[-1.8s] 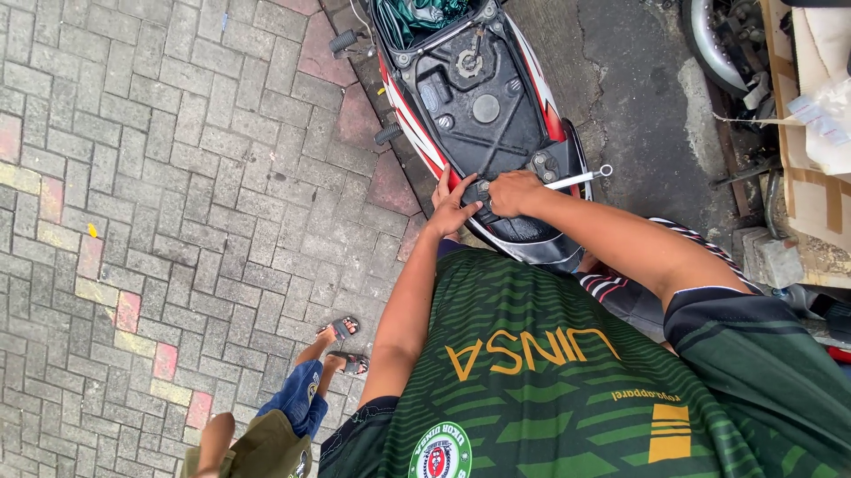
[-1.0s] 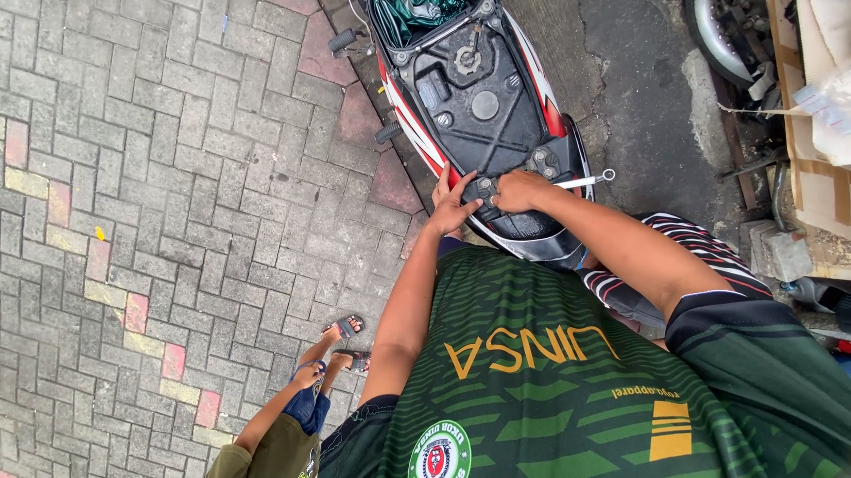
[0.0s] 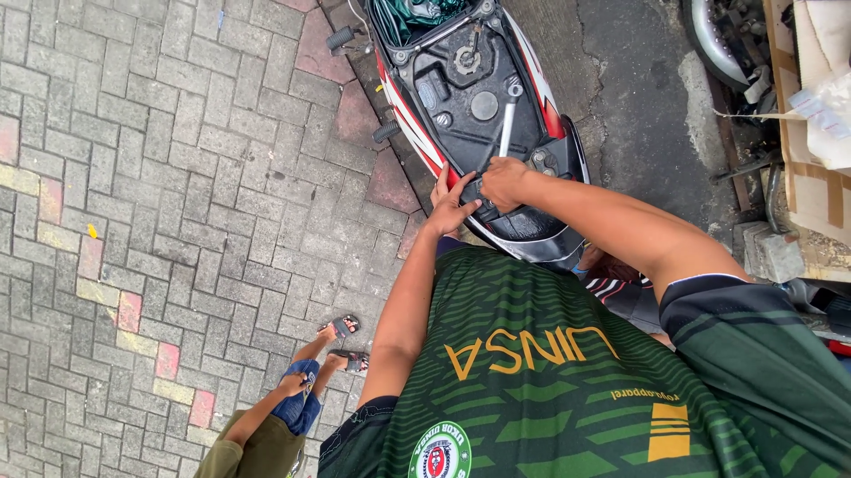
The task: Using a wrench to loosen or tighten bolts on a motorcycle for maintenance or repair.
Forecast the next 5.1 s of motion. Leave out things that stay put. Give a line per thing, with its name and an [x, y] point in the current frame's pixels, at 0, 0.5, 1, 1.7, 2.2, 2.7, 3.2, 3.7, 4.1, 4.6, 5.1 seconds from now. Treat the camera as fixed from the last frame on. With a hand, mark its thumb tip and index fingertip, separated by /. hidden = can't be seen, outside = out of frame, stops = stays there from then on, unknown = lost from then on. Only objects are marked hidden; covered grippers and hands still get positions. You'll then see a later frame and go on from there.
silver offset ring wrench: [505, 135] [495, 139] [515, 139] [519, 133] [622, 154] [613, 268] [606, 288] [610, 326] [635, 317] [579, 331] [575, 306]
left hand: [482, 204]/[476, 172] [483, 204]/[476, 173] [481, 205]/[474, 172] [480, 206]/[473, 173] [475, 202]/[472, 172] [525, 231]/[522, 197] [549, 260]/[535, 238] [557, 254]/[536, 236] [552, 254]/[535, 240] [553, 254]/[542, 240] [560, 256]/[548, 242]
right hand: [494, 199]/[498, 193] [496, 198]/[495, 191] [490, 201]/[497, 195] [489, 192]/[494, 186] [620, 154]/[614, 158] [617, 264]/[603, 265] [610, 287]/[600, 289] [613, 328]/[604, 328] [639, 316]/[630, 317] [573, 333]/[567, 331] [573, 303]/[570, 308]

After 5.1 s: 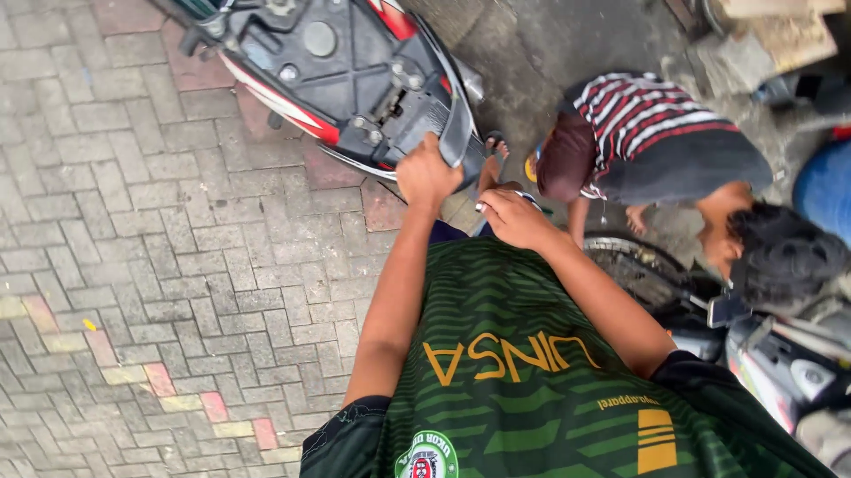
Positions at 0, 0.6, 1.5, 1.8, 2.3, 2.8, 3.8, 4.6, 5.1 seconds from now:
silver offset ring wrench: [487, 206] [547, 69] outside outside outside outside outside outside outside
left hand: [455, 163]/[436, 153] [465, 150]/[435, 139] [430, 117]/[432, 122] [427, 108]/[427, 117] [403, 149]/[393, 156] [398, 144]/[386, 151] [404, 146]/[396, 149] [398, 144]/[396, 145] outside
right hand: [483, 205]/[484, 210] [547, 69]/[540, 72] outside outside outside outside outside outside outside

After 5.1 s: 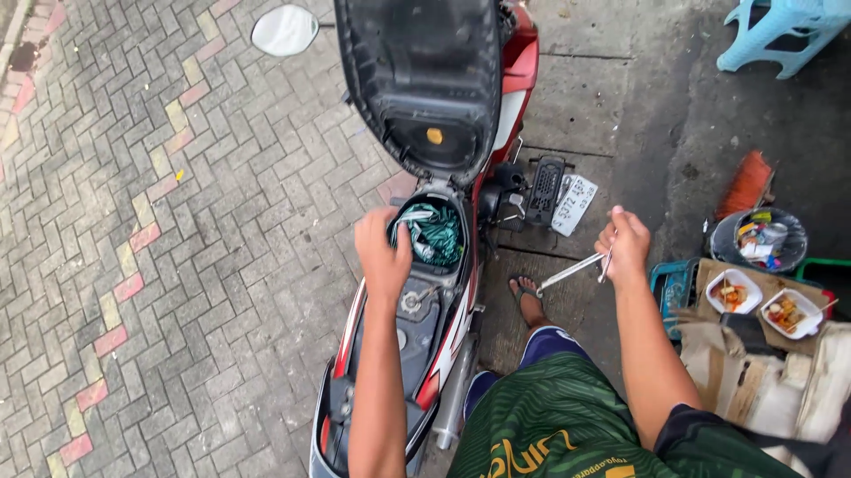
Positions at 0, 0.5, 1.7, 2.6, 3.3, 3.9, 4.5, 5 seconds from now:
silver offset ring wrench: [608, 258] [628, 231] [540, 228] [520, 266] [520, 247] [590, 157] [641, 163] [661, 148]
silver combination wrench: [573, 270] [617, 248] [543, 251] [509, 284] [507, 275] [579, 186] [609, 133] [661, 157]
black hinged motorcycle seat: [423, 73] outside [404, 305] [406, 310] [402, 303] stops
left hand: [401, 224]/[399, 214] outside [342, 454]/[331, 456] [344, 405]/[323, 416] [375, 335]/[359, 330] [548, 225]/[560, 224] [600, 173]/[602, 162] [640, 173]/[625, 161]
right hand: [617, 207]/[610, 219] [604, 188]/[598, 199] [507, 208]/[506, 219] [485, 236]/[484, 246] [492, 218]/[489, 217] [585, 133]/[577, 129] [649, 125]/[634, 132] [650, 133]/[643, 140]

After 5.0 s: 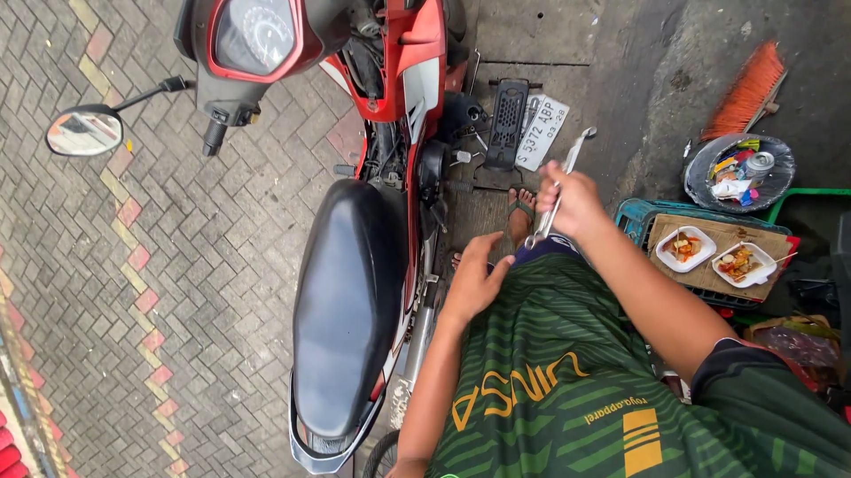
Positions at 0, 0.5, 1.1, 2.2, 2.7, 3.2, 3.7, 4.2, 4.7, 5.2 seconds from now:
silver offset ring wrench: [561, 183] [611, 160] [623, 166] [578, 214] [577, 216] [572, 205] [566, 180] [551, 175] [546, 157] [548, 155]
silver combination wrench: [549, 212] [596, 183] [608, 188] [564, 227] [564, 227] [560, 216] [553, 194] [548, 176] [543, 163] [544, 164]
left hand: [510, 257]/[502, 231] [492, 249]/[476, 228] [482, 249]/[467, 229] [414, 184]/[402, 172] [403, 178]/[398, 179] [411, 182]/[398, 173] [508, 209]/[498, 200] [497, 176]/[497, 176] [475, 147]/[470, 142] [476, 145]/[467, 141]
right hand: [552, 161]/[542, 173] [604, 138]/[596, 141] [621, 144]/[613, 148] [573, 199]/[574, 200] [571, 204]/[571, 202] [569, 191]/[568, 190] [563, 176]/[562, 179] [549, 174]/[547, 177] [551, 154]/[548, 152] [550, 170]/[550, 169]

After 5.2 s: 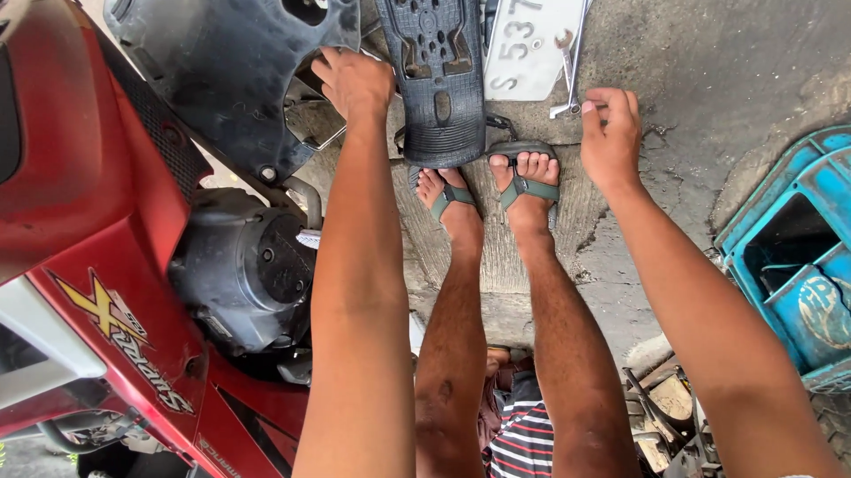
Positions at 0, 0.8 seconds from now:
left hand: [366, 76]/[343, 60] [371, 115]/[366, 86]
right hand: [590, 103]/[589, 96] [594, 152]/[593, 150]

